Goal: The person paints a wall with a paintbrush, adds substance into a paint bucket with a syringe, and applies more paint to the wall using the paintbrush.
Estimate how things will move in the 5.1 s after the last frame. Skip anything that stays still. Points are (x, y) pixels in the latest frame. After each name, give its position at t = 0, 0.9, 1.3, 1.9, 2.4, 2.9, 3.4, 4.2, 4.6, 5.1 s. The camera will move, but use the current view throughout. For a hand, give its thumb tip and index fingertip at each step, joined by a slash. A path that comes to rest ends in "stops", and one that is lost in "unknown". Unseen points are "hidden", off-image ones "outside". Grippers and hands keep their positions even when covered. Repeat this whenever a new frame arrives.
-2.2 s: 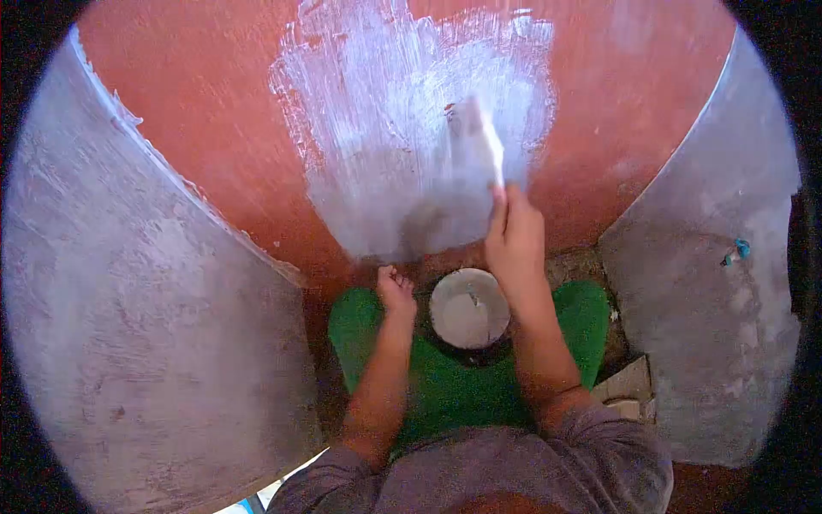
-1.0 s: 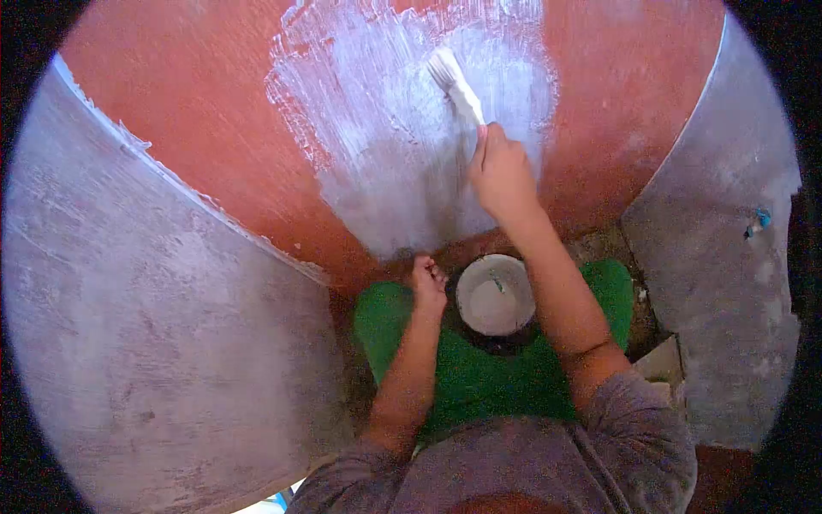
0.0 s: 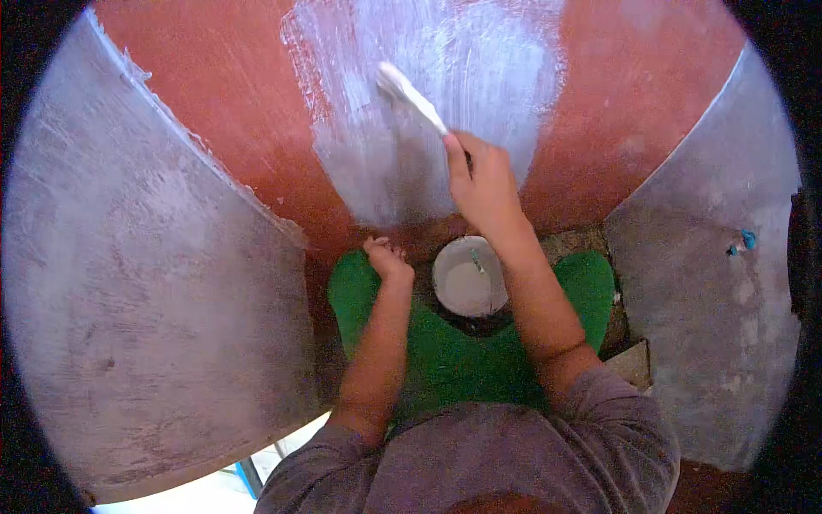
white paintbrush: (417, 100) (467, 224) (484, 168) (461, 133) (462, 238) (451, 209) (465, 131) (449, 206) (439, 227) (421, 67)
left hand: (365, 239)/(382, 241) (368, 241)/(396, 242) (387, 227)/(417, 232) (393, 223)/(417, 230) (408, 225)/(428, 236) (457, 219)/(464, 224) (475, 148)/(483, 156) (451, 207)/(458, 217) (441, 227)/(448, 233) (425, 77)/(441, 81)
right hand: (449, 143)/(450, 151) (472, 235)/(476, 235) (495, 186)/(501, 183) (466, 163)/(465, 166) (468, 251)/(470, 254) (456, 223)/(453, 227) (481, 204)/(515, 151) (555, 185)/(554, 170) (538, 193)/(532, 183) (515, 191)/(512, 186)

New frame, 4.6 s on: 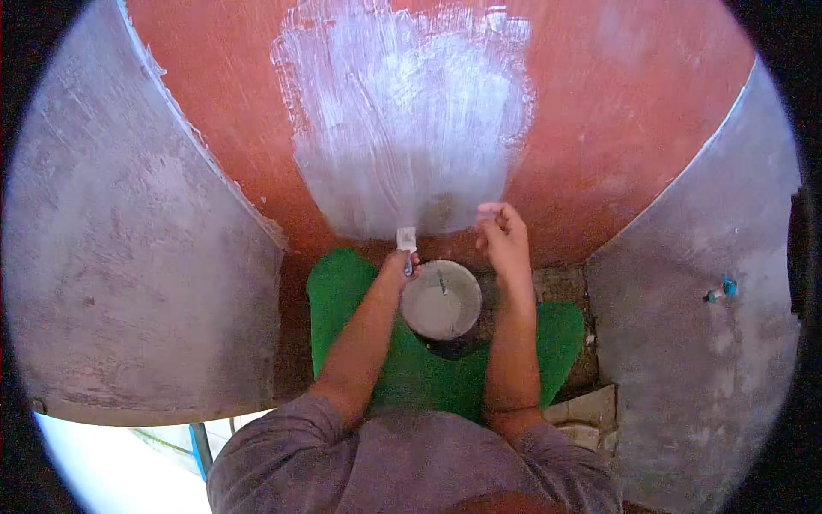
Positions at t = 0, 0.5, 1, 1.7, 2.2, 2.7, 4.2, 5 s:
white paintbrush: (407, 245) (365, 95) (392, 231) (349, 63) (393, 224) (410, 163) (439, 80) (424, 247)
left hand: (409, 246)/(415, 252) (366, 104)/(385, 108) (397, 238)/(403, 245) (342, 77)/(368, 78) (397, 235)/(399, 247) (408, 175)/(416, 182) (446, 104)/(456, 101) (427, 257)/(428, 257)
right hand: (485, 220)/(480, 210) (462, 216)/(461, 211) (461, 217)/(459, 214) (470, 210)/(467, 211) (476, 217)/(473, 213) (476, 216)/(471, 213) (516, 205)/(512, 208) (468, 233)/(476, 239)

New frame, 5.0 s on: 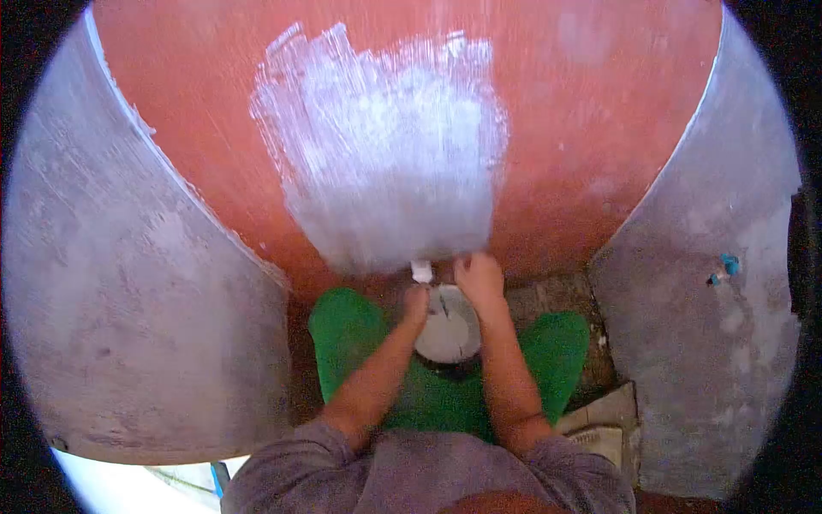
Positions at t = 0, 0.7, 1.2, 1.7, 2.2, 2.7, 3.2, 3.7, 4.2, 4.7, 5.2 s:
white paintbrush: (423, 275) (508, 170) (521, 95) (500, 185) (490, 224) (486, 247) (480, 266) (507, 125) (497, 126) (522, 149) (486, 204)
left hand: (426, 284)/(427, 285) (429, 299)/(428, 281) (429, 296)/(433, 298) (432, 293)/(436, 294) (436, 293)/(440, 296) (437, 293)/(441, 296) (434, 291)/(437, 295) (437, 290)/(440, 294) (434, 291)/(436, 295) (439, 296)/(439, 301) (434, 290)/(444, 278)
right hand: (460, 258)/(469, 263) (496, 201)/(504, 202) (519, 123)/(528, 124) (497, 206)/(507, 210) (489, 244)/(498, 243) (487, 264)/(489, 265) (483, 271)/(489, 274) (525, 154)/(523, 133) (508, 163)/(508, 141) (519, 182)/(524, 174) (489, 227)/(493, 226)

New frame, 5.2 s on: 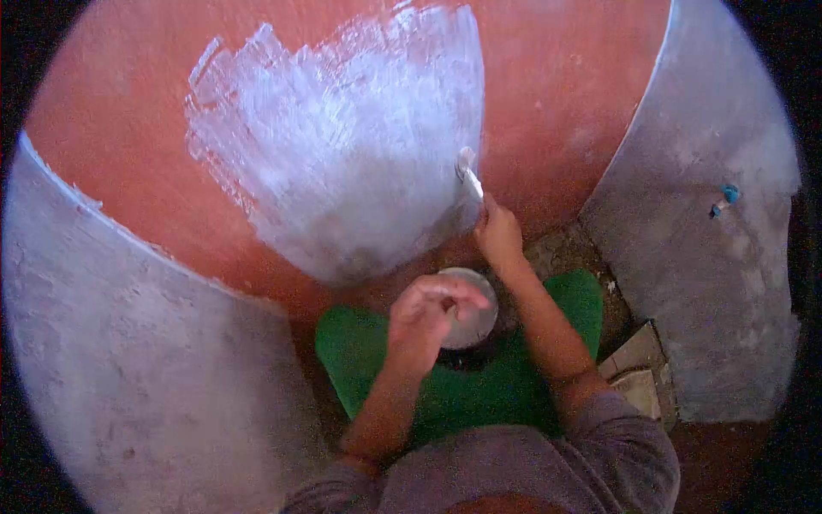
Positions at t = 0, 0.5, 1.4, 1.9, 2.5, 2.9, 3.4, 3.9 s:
white paintbrush: (473, 184) (480, 269) (471, 278) (465, 290) (465, 303) (457, 303) (462, 305) (463, 308)
left hand: (450, 310)/(457, 293) outside outside outside (437, 291)/(421, 283) (454, 293)/(451, 296) (438, 287)/(442, 290) (429, 286)/(443, 284)
right hand: (482, 208)/(485, 205) (484, 277)/(492, 275) (475, 287)/(483, 285) (474, 297)/(480, 292) (473, 305)/(477, 297) (464, 313)/(469, 309) (467, 317)/(471, 315) (473, 315)/(477, 314)

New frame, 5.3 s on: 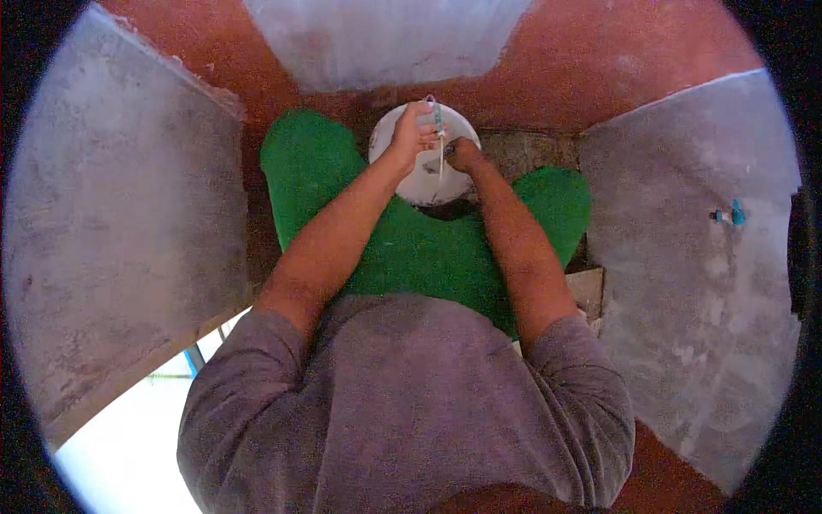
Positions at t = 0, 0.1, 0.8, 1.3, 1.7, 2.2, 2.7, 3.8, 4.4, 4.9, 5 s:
white paintbrush: (438, 163) (437, 165) (435, 167) (454, 137) (490, 137) (507, 106) (508, 79) (473, 134) (476, 128) (515, 94) (499, 88)
paint bucket with wire handle: (425, 154) (424, 156) (425, 152) (427, 151) (434, 142) (436, 164) (439, 178) stops
left hand: (421, 103)/(434, 111) (420, 103)/(434, 111) (416, 102)/(433, 110) (422, 99)/(434, 109) (427, 94)/(436, 110) (438, 116)/(433, 124) (390, 92)/(396, 101) (337, 97)/(378, 92) (371, 95)/(409, 100) (345, 90)/(401, 81) (342, 89)/(397, 79)
right hand: (445, 157)/(451, 152) (445, 156)/(450, 151) (439, 164)/(444, 160) (453, 132)/(462, 139) (527, 124)/(516, 128) (543, 124)/(534, 117) (532, 115)/(522, 109) (493, 159)/(491, 159) (478, 152)/(473, 155) (510, 126)/(509, 122) (500, 122)/(497, 119)

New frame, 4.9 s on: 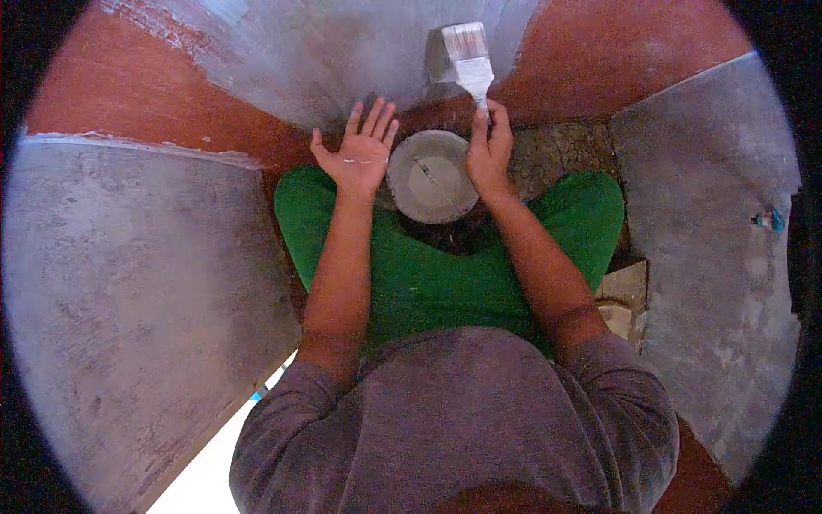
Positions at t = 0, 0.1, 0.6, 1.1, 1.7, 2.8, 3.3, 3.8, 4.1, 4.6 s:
white paintbrush: (475, 76) (460, 74) (467, 116) (494, 62) (477, 117) (481, 82) (495, 100) (542, 25) (486, 94) (468, 50)
left hand: (314, 130)/(364, 101) (311, 130)/(361, 100) (310, 133)/(358, 104) (311, 127)/(373, 93) (328, 130)/(394, 105) (271, 152)/(329, 106) (359, 111)/(410, 110) (347, 114)/(393, 115) (342, 122)/(389, 120) (335, 126)/(382, 123)
right hand: (480, 111)/(479, 105) (472, 109)/(471, 105) (474, 137)/(477, 133) (494, 99)/(498, 89) (473, 139)/(480, 141) (484, 109)/(489, 103) (503, 119)/(508, 123) (543, 71)/(544, 60) (490, 123)/(495, 124) (480, 88)/(484, 79)

